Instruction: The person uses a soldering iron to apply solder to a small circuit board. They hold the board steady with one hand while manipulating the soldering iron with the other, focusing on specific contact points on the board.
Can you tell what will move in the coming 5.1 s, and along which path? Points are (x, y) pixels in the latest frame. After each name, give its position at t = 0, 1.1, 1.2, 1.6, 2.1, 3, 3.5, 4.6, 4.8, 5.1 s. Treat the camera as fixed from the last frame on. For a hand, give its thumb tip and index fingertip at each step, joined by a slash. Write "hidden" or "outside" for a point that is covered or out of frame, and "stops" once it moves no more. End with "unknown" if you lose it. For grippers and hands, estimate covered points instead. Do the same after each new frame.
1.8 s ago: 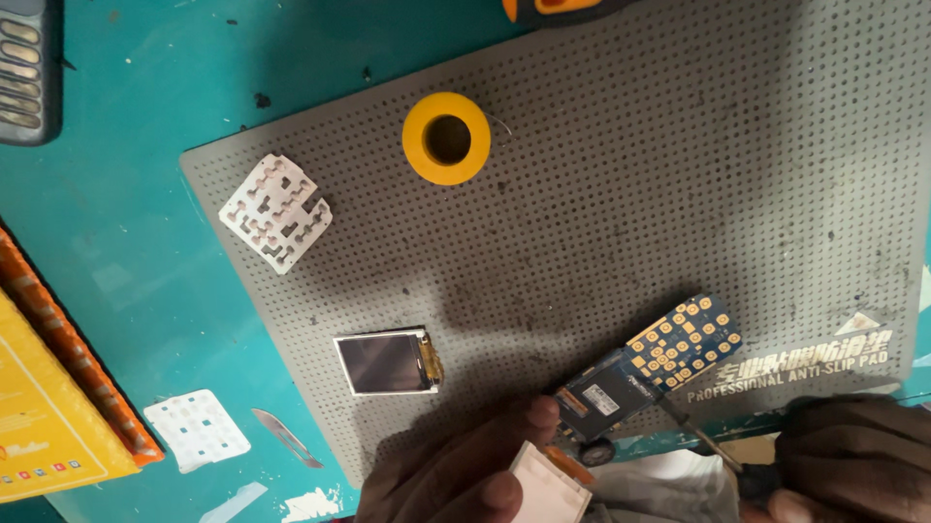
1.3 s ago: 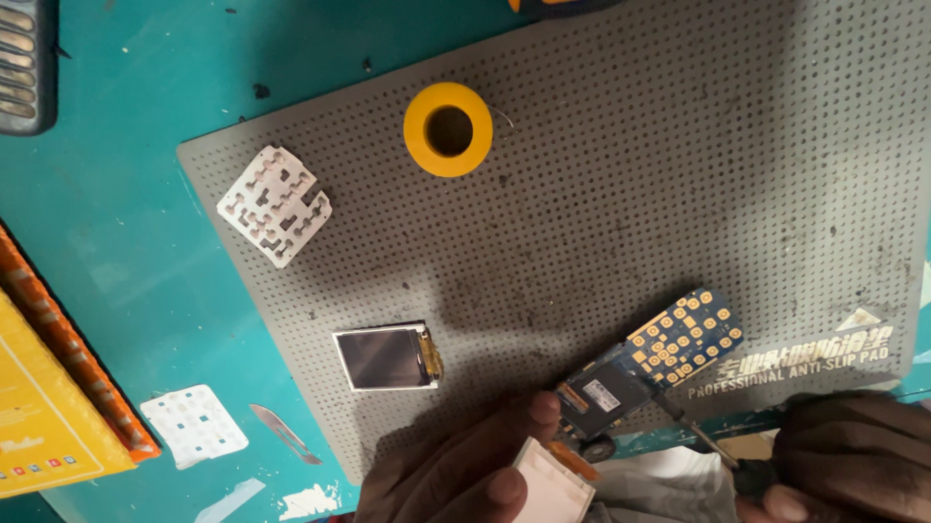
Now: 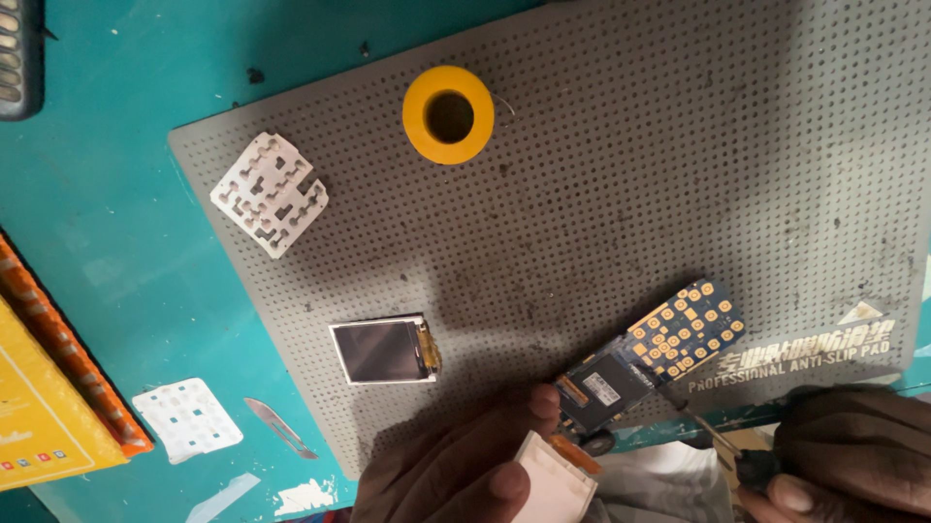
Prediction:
left hand: (497, 498)/(508, 452) (535, 489)/(503, 427) (529, 485)/(497, 429) (522, 491)/(505, 427) (550, 488)/(504, 440) (556, 493)/(502, 440) (546, 504)/(499, 447) (542, 492)/(511, 431) (530, 487)/(508, 434) (552, 482)/(508, 428)
right hand: (743, 490)/(778, 457) (742, 510)/(770, 475) (739, 506)/(772, 476) (737, 497)/(768, 469) (746, 509)/(773, 474) (743, 507)/(769, 478) (751, 510)/(763, 478) (736, 507)/(765, 484) (750, 509)/(767, 480) (741, 504)/(774, 473)

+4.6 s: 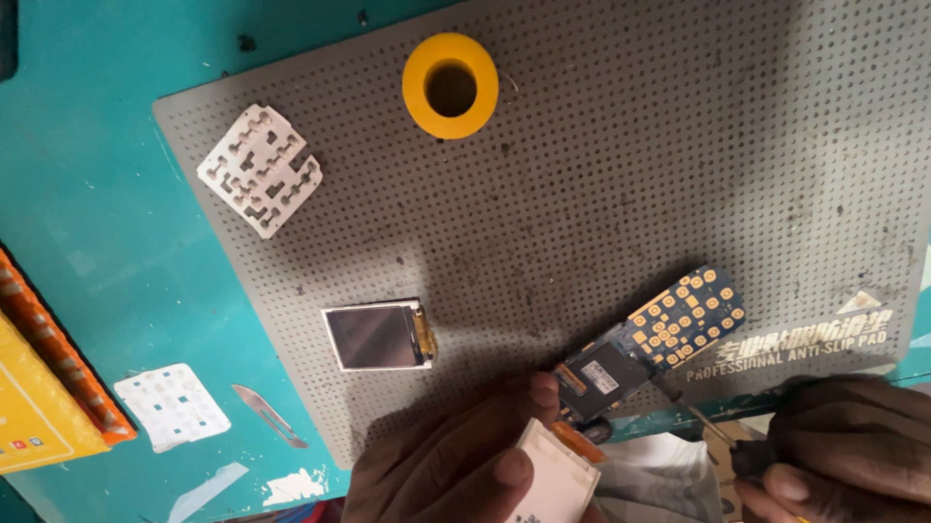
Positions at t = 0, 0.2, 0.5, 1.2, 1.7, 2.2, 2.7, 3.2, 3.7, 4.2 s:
soldering iron with yellow and black handle: (751, 458) (750, 456) (759, 456) (753, 458) (760, 458) (762, 467) (869, 521) (829, 477) (785, 429) (855, 436)
white-backed LCD screen with orange ribbon cable: (551, 475) (550, 477) (552, 475) (551, 478) (552, 476) (541, 480) (505, 467) (510, 474) (514, 483) (533, 483)
left hand: (545, 480)/(516, 416) (533, 475)/(513, 419) (555, 470)/(513, 412) (529, 482)/(511, 432) (554, 485)/(513, 419) (565, 494)/(499, 431) (572, 467)/(465, 414) (560, 483)/(462, 437) (568, 488)/(466, 438) (593, 484)/(495, 446)
right hand: (735, 500)/(766, 475) (748, 501)/(768, 470) (740, 496)/(776, 464) (731, 497)/(771, 475) (747, 499)/(769, 462) (740, 504)/(762, 486) outside (731, 444)/(761, 454) (739, 425)/(771, 419) (894, 459)/(870, 425)

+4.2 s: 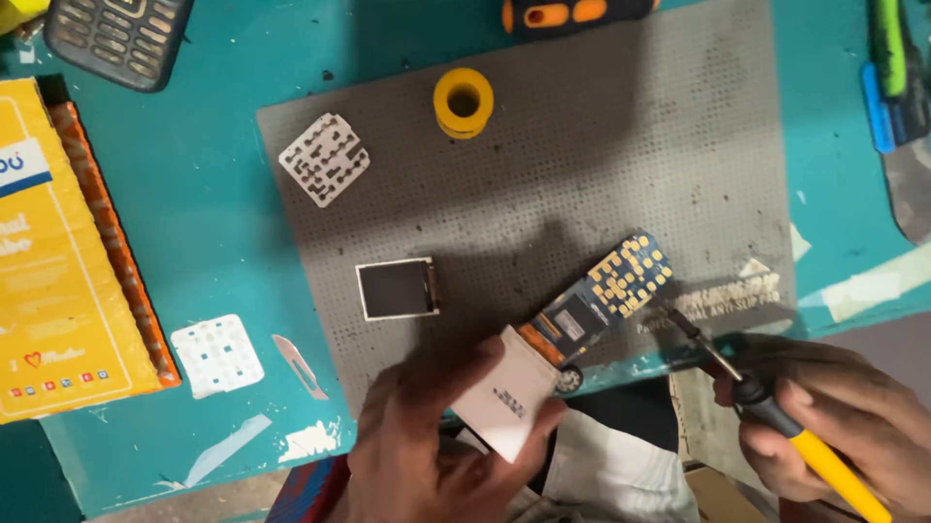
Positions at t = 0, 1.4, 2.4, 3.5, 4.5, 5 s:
soldering iron with yellow and black handle: (754, 395) (697, 405) (697, 409) (720, 418) (695, 409) (693, 408)
white-backed LCD screen with orange ribbon cable: (508, 392) (528, 395) (527, 390) stops
left hand: (553, 405)/(480, 350) (520, 411)/(485, 350) (533, 404)/(491, 348) (523, 406)/(481, 355) (511, 405)/(489, 351) (517, 399)/(489, 344)
right hand: (780, 408)/(763, 386) (694, 446)/(699, 409) (696, 446)/(706, 411) (707, 465)/(730, 427) (694, 448)/(695, 425) (691, 448)/(690, 421)

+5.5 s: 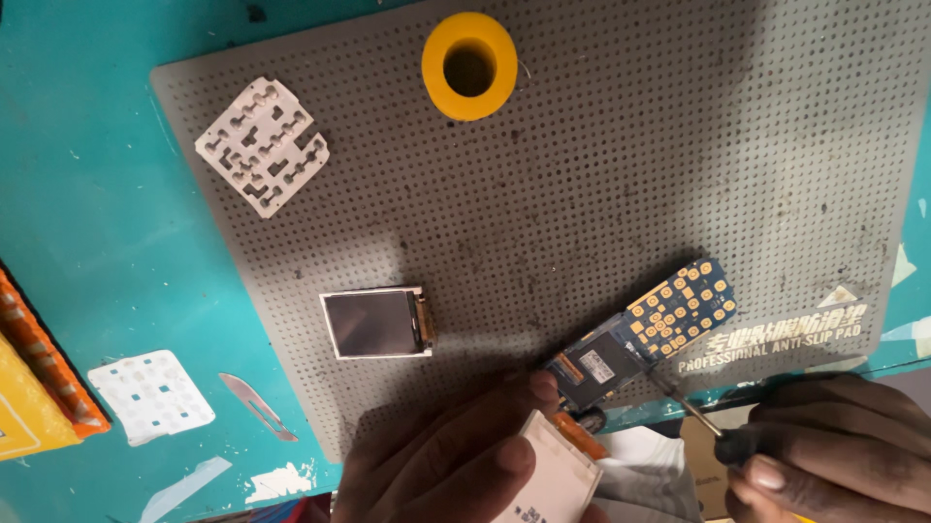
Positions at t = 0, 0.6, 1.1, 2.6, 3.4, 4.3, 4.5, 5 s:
left hand: (536, 473)/(504, 429) (544, 482)/(509, 428) (530, 477)/(512, 425) (522, 484)/(508, 427) (521, 482)/(514, 413) (527, 483)/(509, 424) (529, 474)/(509, 422) (543, 494)/(506, 431)
right hand: (724, 485)/(736, 459) (745, 496)/(744, 459) (741, 491)/(744, 462) (737, 473)/(753, 457) (732, 477)/(743, 454) (738, 469)/(754, 456) stops

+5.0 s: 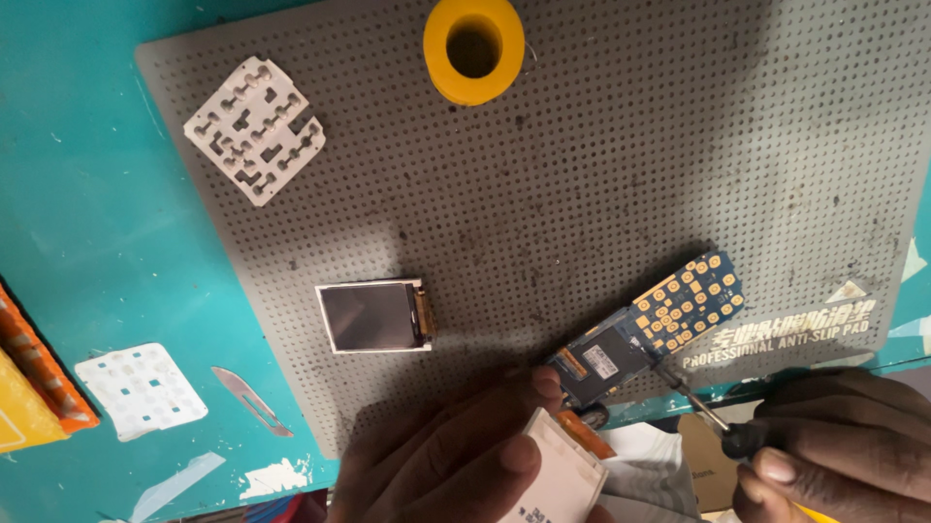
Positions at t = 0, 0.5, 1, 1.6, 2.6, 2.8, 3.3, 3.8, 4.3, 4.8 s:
soldering iron with yellow and black handle: (743, 440) (746, 439) (750, 441) (744, 438) (744, 442) (750, 442) (753, 446) (879, 495) (745, 398) (854, 463)
white-backed LCD screen with orange ribbon cable: (557, 469) (557, 470) (555, 471) (556, 469) (552, 472) (552, 471) (557, 476) (547, 501) (553, 497) (565, 511)
left hand: (540, 496)/(503, 431) (530, 484)/(505, 432) (528, 485)/(516, 415) (540, 477)/(509, 422) (541, 487)/(521, 414) (532, 482)/(508, 418) (540, 486)/(507, 431) (596, 503)/(516, 454) (602, 500)/(519, 473) (612, 509)/(539, 483)
right hand: (735, 464)/(754, 452) (744, 473)/(762, 459) (738, 467)/(763, 455) (739, 469)/(756, 457) (736, 467)/(764, 451) (741, 477)/(768, 449) (745, 476)/(771, 461) outside/(833, 466) (685, 402)/(721, 410) (812, 457)/(793, 402)

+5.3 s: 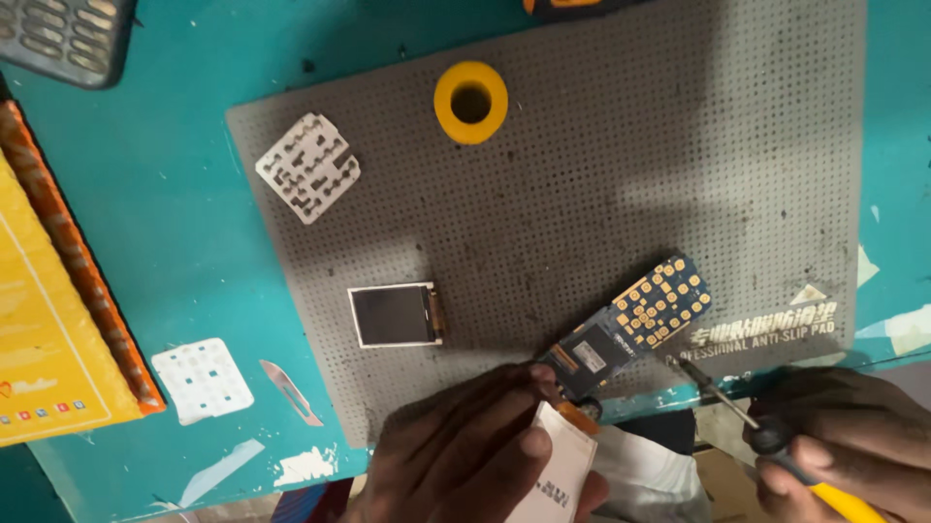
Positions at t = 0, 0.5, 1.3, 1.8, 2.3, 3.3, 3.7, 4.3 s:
soldering iron with yellow and black handle: (770, 436) (729, 427) (727, 423) (727, 425) (736, 422) (743, 426) (749, 426) (736, 425)
left hand: (591, 498)/(518, 429) (530, 470)/(520, 419) (531, 469)/(523, 419) (546, 472)/(526, 420) (560, 474)/(532, 418) (565, 470)/(519, 424) (600, 476)/(524, 420) (602, 491)/(535, 418)
right hand: (758, 465)/(798, 441) (720, 453)/(755, 438) (718, 449)/(749, 429) (720, 454)/(749, 431) (732, 451)/(755, 428) (742, 449)/(768, 429) (748, 448)/(772, 427) (732, 451)/(753, 429)

